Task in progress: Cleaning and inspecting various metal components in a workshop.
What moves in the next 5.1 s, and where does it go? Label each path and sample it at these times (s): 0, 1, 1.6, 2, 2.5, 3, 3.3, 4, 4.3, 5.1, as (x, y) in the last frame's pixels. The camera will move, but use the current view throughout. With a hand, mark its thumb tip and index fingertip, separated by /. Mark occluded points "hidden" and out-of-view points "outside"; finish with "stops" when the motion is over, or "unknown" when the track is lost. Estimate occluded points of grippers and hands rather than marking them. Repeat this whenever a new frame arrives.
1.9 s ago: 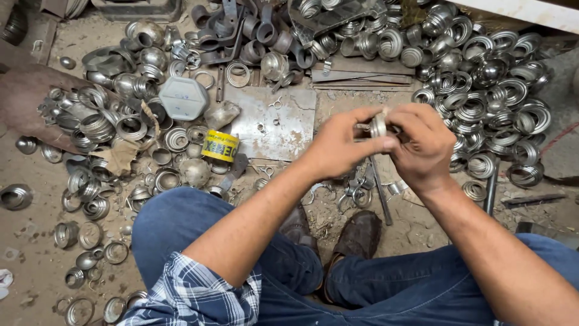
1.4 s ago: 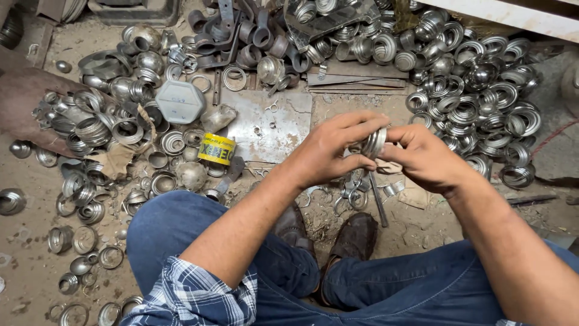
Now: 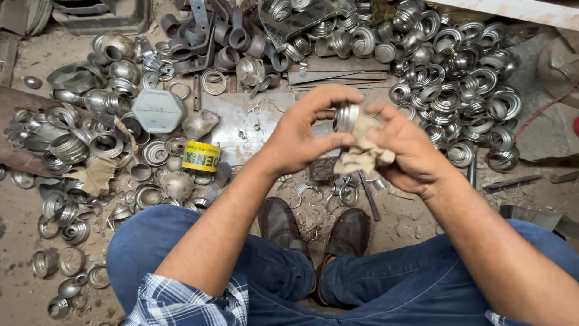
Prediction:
ridged steel ring cap: (346, 120) (344, 126) (342, 127) (350, 124) (358, 117) (352, 116) (355, 117) (362, 120) (365, 121) (360, 116)
beige wiping cloth: (364, 147) (356, 163) (368, 120) (385, 107) (370, 105) (368, 115) (347, 108) (349, 97) (360, 109) (368, 115)
left hand: (352, 142)/(355, 102) (346, 136)/(349, 103) (356, 150)/(347, 84) (348, 136)/(350, 107) (359, 139)/(353, 126) (356, 138)/(347, 132) (352, 135)/(347, 126) (345, 133)/(355, 117) (358, 147)/(360, 133) (355, 139)/(363, 121)
right hand: (369, 132)/(363, 109) (346, 145)/(344, 152) (361, 133)/(366, 123) (377, 118)/(383, 106) (379, 112)/(373, 98) (379, 105)/(365, 92) (352, 136)/(343, 126) (362, 128)/(349, 116) (383, 105)/(367, 97) (384, 106)/(367, 98)

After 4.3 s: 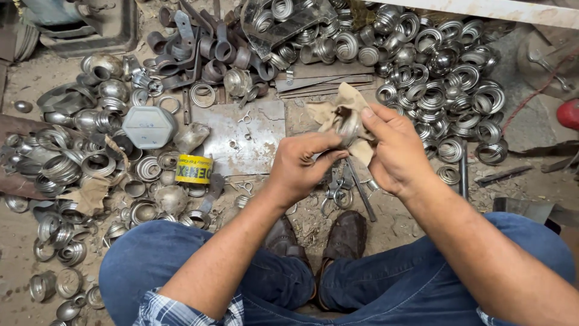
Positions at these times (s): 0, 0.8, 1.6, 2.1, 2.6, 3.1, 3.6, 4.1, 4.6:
ridged steel ring cap: (349, 128) (344, 123) (349, 122) (334, 128) (331, 118) (328, 107) (321, 118) (323, 134) (324, 139)
beige wiping cloth: (344, 116) (352, 121) (351, 131) (334, 101) (331, 103) (351, 121) (342, 148) (337, 133) (332, 114)
left hand: (344, 153)/(345, 139) (340, 146)/(346, 128) (339, 144)/(344, 129) (335, 141)/(338, 129) (330, 133)/(334, 127) (324, 123)/(330, 112) (305, 116)/(313, 108) (328, 130)/(325, 113) (318, 123)/(331, 119)
right hand: (365, 111)/(349, 104) (366, 112)/(349, 104) (367, 117)/(355, 116) (353, 126)/(341, 107) (346, 140)/(332, 130) (361, 120)/(358, 105) (346, 129)/(336, 119) (339, 158)/(332, 150) (344, 142)/(325, 125)

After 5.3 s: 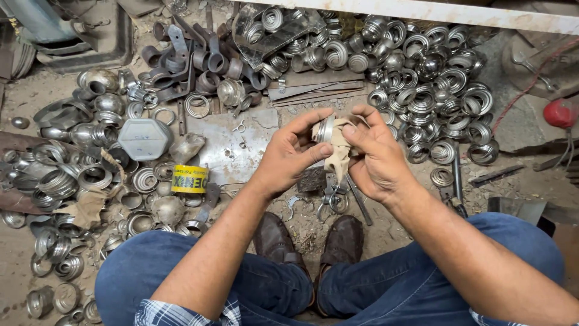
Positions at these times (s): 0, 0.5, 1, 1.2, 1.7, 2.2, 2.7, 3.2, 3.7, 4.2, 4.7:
ridged steel ring cap: (324, 130) (321, 142) (317, 142) (318, 136) (332, 148) (329, 146) (299, 141) (375, 113) hidden hidden hidden
beige wiping cloth: (339, 149) (328, 158) (324, 150) (330, 159) (346, 180) (343, 156) (341, 154) (388, 140) (374, 242) hidden hidden
grey plastic container body with hexagonal end: (145, 139) (145, 139) (145, 139) (145, 139) (145, 139) (145, 139) (145, 139) (145, 139) (145, 139) (145, 139) (140, 119)
left hand: (330, 150)/(330, 112) (313, 131)/(326, 119) (302, 117)/(324, 131) (313, 124)/(320, 116) (330, 174)/(331, 130) (328, 169)/(330, 129) (305, 128)/(300, 115) (313, 145)/(306, 135) (304, 190)/(304, 170) (175, 127)/(138, 105) (176, 133)/(138, 113)
right hand: (351, 128)/(354, 109) (335, 158)/(325, 151) (332, 141)/(320, 131) (333, 139)/(321, 122) (346, 149)/(330, 162) (346, 138)/(328, 134) (339, 159)/(326, 132) (387, 123)/(384, 112) (398, 205)/(392, 195) (378, 256)/(373, 242) (395, 273)/(389, 255)

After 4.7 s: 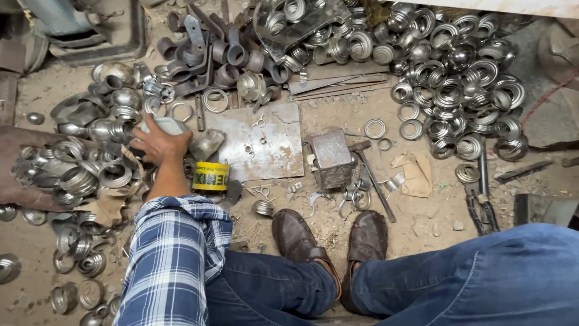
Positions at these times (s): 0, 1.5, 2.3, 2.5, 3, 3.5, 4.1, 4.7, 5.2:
grey plastic container body with hexagonal end: (165, 129) (307, 191) (302, 188) (303, 182) (319, 187) (298, 184) (295, 179) (302, 181) (287, 183)
left hand: (192, 135)/(152, 115) (317, 177)/(301, 122) (323, 181)/(301, 114) (336, 190)/(301, 119) (351, 213)/(320, 136) (295, 145)/(306, 119) (311, 162)/(301, 115) (329, 198)/(300, 128) (304, 174)/(287, 110)
right hand: (416, 278)/(409, 259) (349, 168)/(344, 129) (347, 185)/(349, 120) (352, 181)/(351, 112) (359, 148)/(334, 145) (350, 199)/(339, 149) (343, 167)/(347, 122) (363, 145)/(341, 143) (341, 192)/(349, 115)

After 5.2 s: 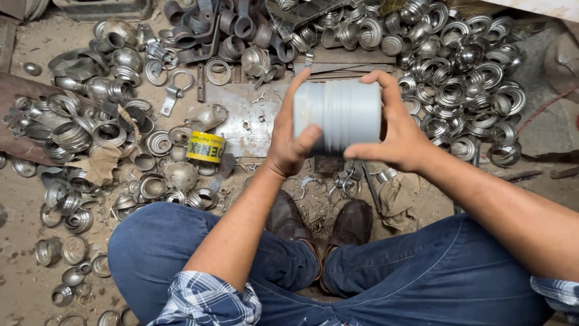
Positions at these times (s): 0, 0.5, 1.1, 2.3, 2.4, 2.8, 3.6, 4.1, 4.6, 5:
grey plastic container body with hexagonal end: (308, 116) (308, 121) (303, 118) (324, 119) (331, 119) (336, 112) (300, 97) (305, 101) (318, 119) (321, 118)
grey ribbed plastic container lid: (353, 118) (353, 122) (354, 119) (420, 217) stops
wrapped stack of cutting discs: hidden hidden hidden (349, 122) (355, 124) (378, 130) (380, 116) (387, 107) (393, 106) (396, 104)
left hand: (316, 129)/(305, 70) (298, 114)/(308, 80) (311, 143)/(294, 75) (301, 116)/(318, 71) (313, 125)/(322, 66) (334, 137)/(319, 60) (240, 96)/(286, 64) (248, 96)/(293, 72) (262, 102)/(314, 90) (270, 102)/(316, 86)
right hand: (348, 155)/(365, 81) (353, 169)/(366, 103) (355, 154)/(364, 79) (360, 140)/(349, 124) (364, 142)/(351, 112) (423, 115)/(344, 117) (451, 109)/(374, 98) (456, 102)/(383, 89) (462, 100)/(386, 99) (466, 102)/(390, 101)

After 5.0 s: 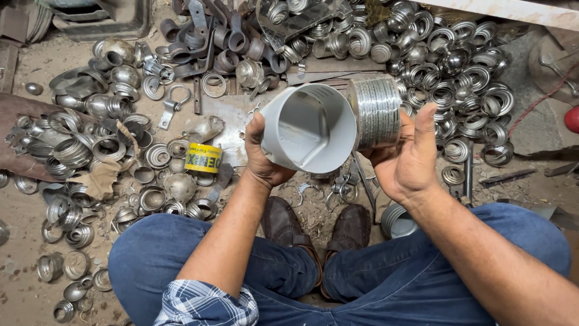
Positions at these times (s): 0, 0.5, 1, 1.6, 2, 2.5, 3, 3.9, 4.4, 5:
grey plastic container body with hexagonal end: (306, 128) (304, 127) (303, 137) (296, 124) (299, 111) (315, 141) (338, 150) (332, 146) (327, 131) (311, 134)
grey ribbed plastic container lid: (399, 222) (399, 222) (399, 222) (399, 222) (399, 222) (399, 222) (399, 222) (441, 181) (384, 80) (361, 120)
wrapped stack of cutting discs: (375, 112) (375, 111) (379, 111) (399, 108) (394, 110) (356, 133) (340, 151) (337, 147) (334, 131) hidden
left hand: (254, 115)/(300, 97) (251, 115)/(299, 101) (257, 110)/(305, 91) (317, 147)/(296, 97) (302, 115)/(266, 76) (297, 125)/(329, 110) (300, 133)/(338, 129) (293, 133)/(328, 114) (285, 125)/(317, 102) (292, 128)/(307, 89)
right hand: (440, 108)/(370, 109) (387, 125)/(372, 112) (393, 121)/(376, 104) (415, 106)/(397, 97) (412, 109)/(390, 104) (340, 166)/(360, 135) (482, 108)/(486, 72) (461, 180)/(463, 160) (389, 106)/(407, 31) (370, 153)/(372, 62)

